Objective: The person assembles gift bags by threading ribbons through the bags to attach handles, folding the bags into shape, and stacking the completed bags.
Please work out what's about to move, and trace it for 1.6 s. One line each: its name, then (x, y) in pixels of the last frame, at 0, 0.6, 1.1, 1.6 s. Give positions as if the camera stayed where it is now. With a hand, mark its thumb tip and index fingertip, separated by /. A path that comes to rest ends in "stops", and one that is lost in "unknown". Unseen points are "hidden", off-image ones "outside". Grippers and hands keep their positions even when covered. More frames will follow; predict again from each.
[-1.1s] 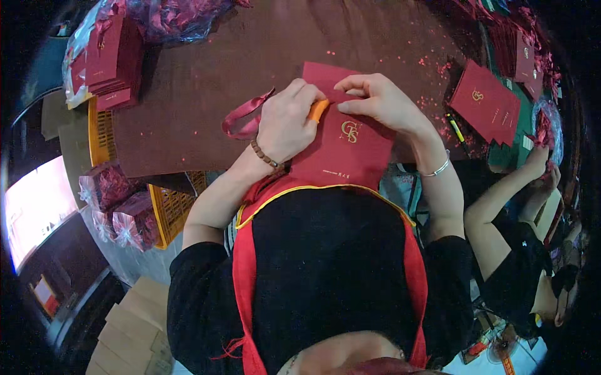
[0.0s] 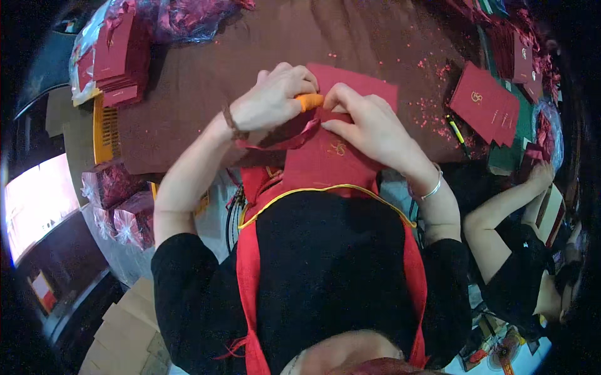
orange-handled threading tool: (309, 101) (310, 56) (285, 86) (256, 58)
red satin ribbon: (285, 143) (281, 134) (288, 131) (273, 125)
left hand: (310, 100)/(312, 97) (315, 59)/(315, 53) (293, 81)/(292, 85) (265, 56)/(266, 48)
right hand: (329, 123)/(332, 104) (323, 127)/(326, 111) (369, 131)/(376, 113) (361, 131)/(359, 118)

